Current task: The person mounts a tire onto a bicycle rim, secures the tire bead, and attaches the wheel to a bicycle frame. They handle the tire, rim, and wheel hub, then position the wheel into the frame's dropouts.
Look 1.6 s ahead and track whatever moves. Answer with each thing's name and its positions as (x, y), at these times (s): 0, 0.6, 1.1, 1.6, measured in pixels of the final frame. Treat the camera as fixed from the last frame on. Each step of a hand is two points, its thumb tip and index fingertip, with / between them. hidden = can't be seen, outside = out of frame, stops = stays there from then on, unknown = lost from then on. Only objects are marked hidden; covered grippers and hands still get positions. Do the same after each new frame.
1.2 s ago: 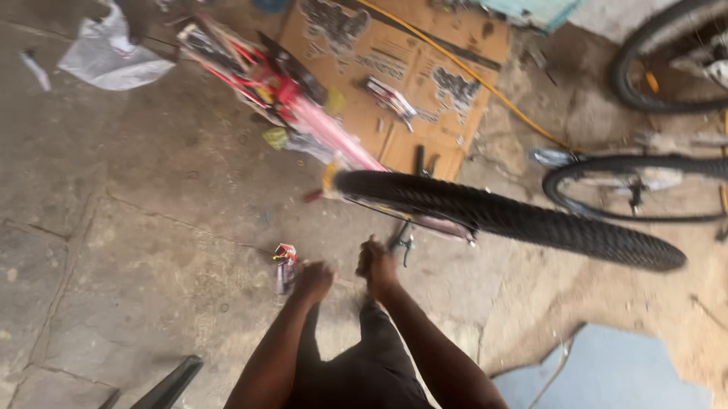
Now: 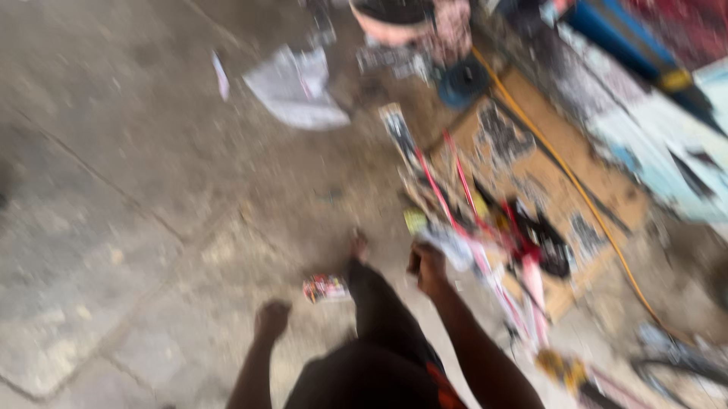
left hand: (296, 295)/(289, 301) (302, 132)/(300, 135) (342, 48)/(338, 61) (362, 10)/(359, 19)
right hand: (414, 242)/(413, 249) (378, 79)/(376, 83) (425, 64)/(420, 68) (410, 16)/(405, 22)

